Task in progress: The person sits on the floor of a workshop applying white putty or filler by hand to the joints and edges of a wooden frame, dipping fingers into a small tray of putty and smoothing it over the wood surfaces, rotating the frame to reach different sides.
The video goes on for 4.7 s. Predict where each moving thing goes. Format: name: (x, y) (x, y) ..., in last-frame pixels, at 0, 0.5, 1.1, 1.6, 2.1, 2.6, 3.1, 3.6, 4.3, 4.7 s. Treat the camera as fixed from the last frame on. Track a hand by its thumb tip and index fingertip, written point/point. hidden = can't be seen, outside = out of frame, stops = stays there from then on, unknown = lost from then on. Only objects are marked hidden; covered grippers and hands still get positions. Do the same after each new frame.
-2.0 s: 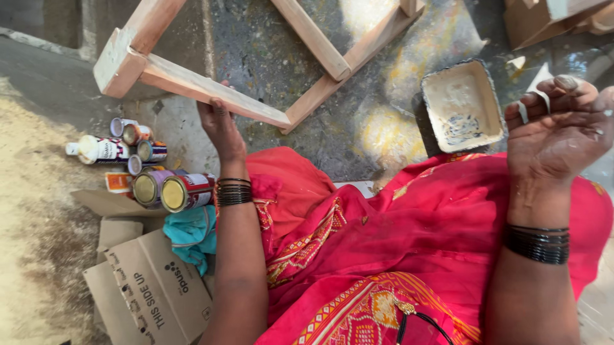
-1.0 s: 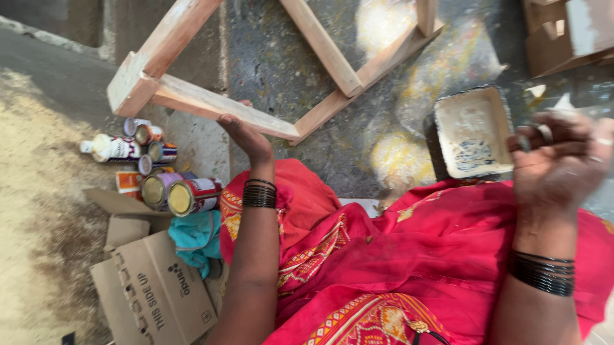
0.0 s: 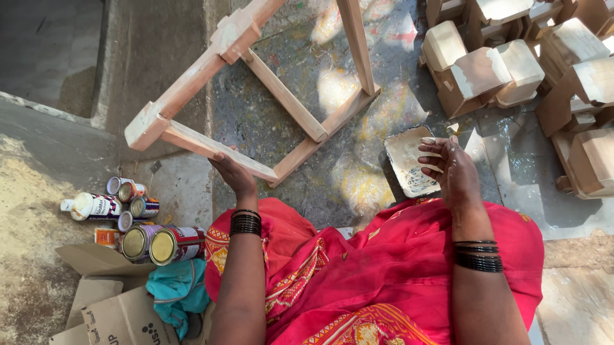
wooden frame: (264, 86) (262, 92) (259, 120) (252, 132) (245, 141) (250, 135) (256, 125) (255, 113) (240, 116) (233, 112)
left hand: (216, 156)/(215, 146) (215, 158)/(215, 148) (211, 166)/(217, 156) (207, 174)/(215, 161) (205, 177)/(211, 161) (203, 173)/(211, 159) (205, 167)/(215, 157) (197, 163)/(197, 150) (251, 127)/(216, 113) (296, 74)/(291, 81)
right hand: (454, 136)/(428, 143) (431, 148)/(423, 150) (435, 163)/(434, 155) unknown

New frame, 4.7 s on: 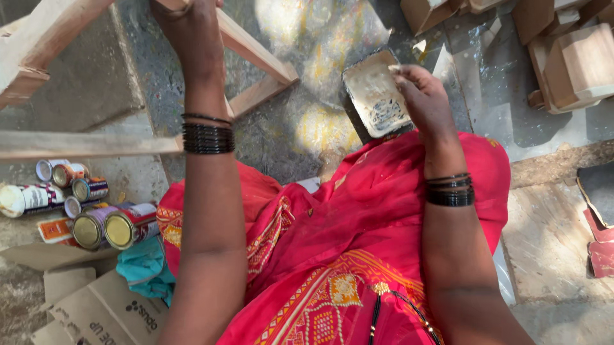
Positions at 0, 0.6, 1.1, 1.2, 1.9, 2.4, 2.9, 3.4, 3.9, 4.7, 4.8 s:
wooden frame: (134, 58) (213, 74) (214, 98) (214, 97) (208, 104) (215, 92) (220, 71) (218, 72) (215, 74) (212, 74) (209, 75)
left hand: outside/(203, 2) (220, 67)/(212, 58) (217, 80)/(214, 75) (227, 80)/(221, 72) (215, 90)/(203, 83) (226, 79)/(223, 68) (225, 73)/(222, 58) (223, 72)/(220, 59) (221, 76)/(218, 61) (219, 75)/(217, 60) (216, 77)/(213, 59)
right hand: (397, 79)/(390, 71) (401, 82)/(394, 75) (406, 97)/(394, 87) (407, 107)/(393, 93) (417, 106)/(402, 99) (335, 131)/(323, 112) (303, 134)/(288, 123) (308, 131)/(289, 116) (303, 137)/(288, 127) (295, 142)/(285, 130) (288, 148)/(280, 139)

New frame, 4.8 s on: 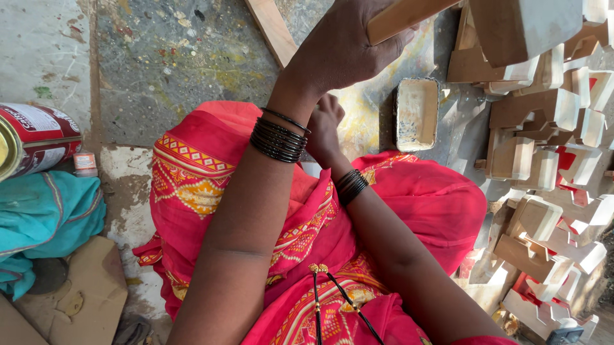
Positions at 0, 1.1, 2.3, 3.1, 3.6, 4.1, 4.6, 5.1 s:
wooden frame: (389, 24) (391, 23) (347, 18) outside outside outside outside outside
left hand: (410, 37)/(411, 14) (411, 35)/(409, 19) (385, 15)/outside outside outside outside (232, 5)/outside (225, 5)/outside
right hand: (302, 121)/(300, 108) (324, 120)/(313, 99) (422, 137)/(416, 119) (393, 130)/(391, 124) (408, 114)/(406, 99) (297, 108)/(290, 87) (251, 110)/(242, 82) (250, 112)/(237, 83)

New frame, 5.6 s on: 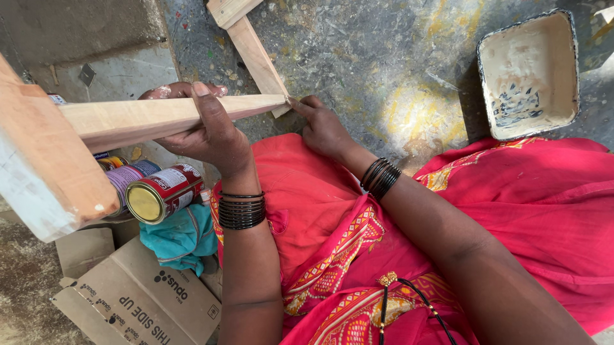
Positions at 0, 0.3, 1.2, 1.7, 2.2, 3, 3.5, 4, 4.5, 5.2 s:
wooden frame: (163, 105) (161, 103) (162, 104) (161, 105) (164, 107) (152, 100) (178, 45) outside outside (222, 11)
left hand: (197, 92)/(163, 89) (195, 91)/(161, 87) (196, 92)/(161, 85) (197, 92)/(162, 87) (198, 90)/(165, 84) (207, 88)/(173, 85) (216, 80)/(176, 79) (218, 69)/(179, 50) (149, 80)/(85, 82) (362, 144)/(358, 128)
right hand: (311, 126)/(288, 97) (309, 124)/(292, 100) (310, 121)/(291, 98) (310, 119)/(289, 104) (314, 112)/(295, 93) (318, 98)/(312, 84) (325, 94)/(318, 81) (376, 108)/(364, 92) (538, 120)/(544, 92) (608, 73)/outside

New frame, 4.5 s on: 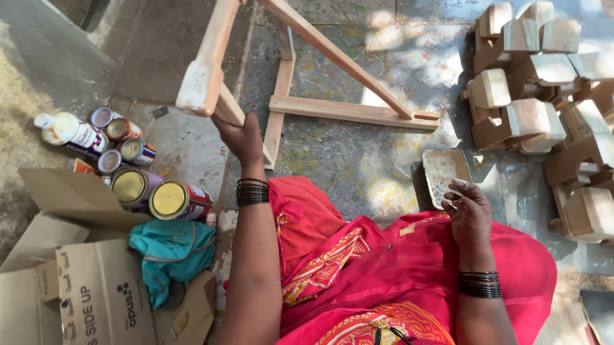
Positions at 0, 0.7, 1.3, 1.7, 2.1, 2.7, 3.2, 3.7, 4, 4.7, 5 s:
wooden frame: (293, 77) (230, 49) stops
left hand: (247, 114)/(210, 103) (352, 204)/(349, 195) (377, 224)/(376, 214) (382, 223)/(382, 212) (384, 222)/(383, 211) (378, 217)/(381, 213) (405, 220)/(408, 212) (409, 224)/(411, 217) (408, 225)/(411, 218) (412, 215)/(423, 207) (420, 210)/(439, 196)
right hand: (457, 200)/(457, 184) (486, 186)/(497, 165) (484, 197)/(484, 172) (454, 201)/(442, 189) (463, 199)/(448, 190) (467, 188)/(462, 179) (490, 179)/(495, 165) (486, 175)/(494, 164) (487, 171)/(491, 166) (309, 38)/(297, 19) (291, 28)/outside

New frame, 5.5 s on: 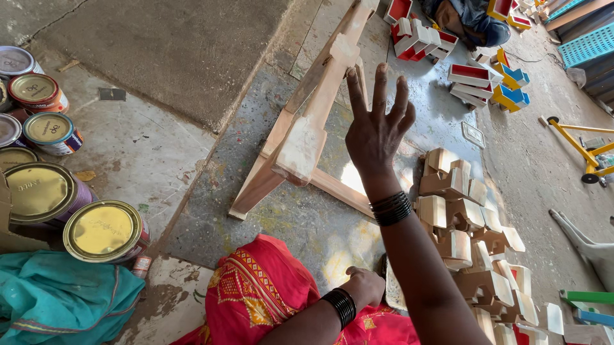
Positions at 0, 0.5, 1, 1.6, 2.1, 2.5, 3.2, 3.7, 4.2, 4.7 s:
right hand: (374, 114)/(352, 72) (366, 92)/(355, 82) (356, 118)/(351, 77) (360, 115)/(353, 70) (357, 122)/(357, 82) (357, 115)/(354, 83) (368, 102)/(364, 68) (361, 114)/(358, 73) (368, 110)/(357, 81) (401, 147)/(396, 129)

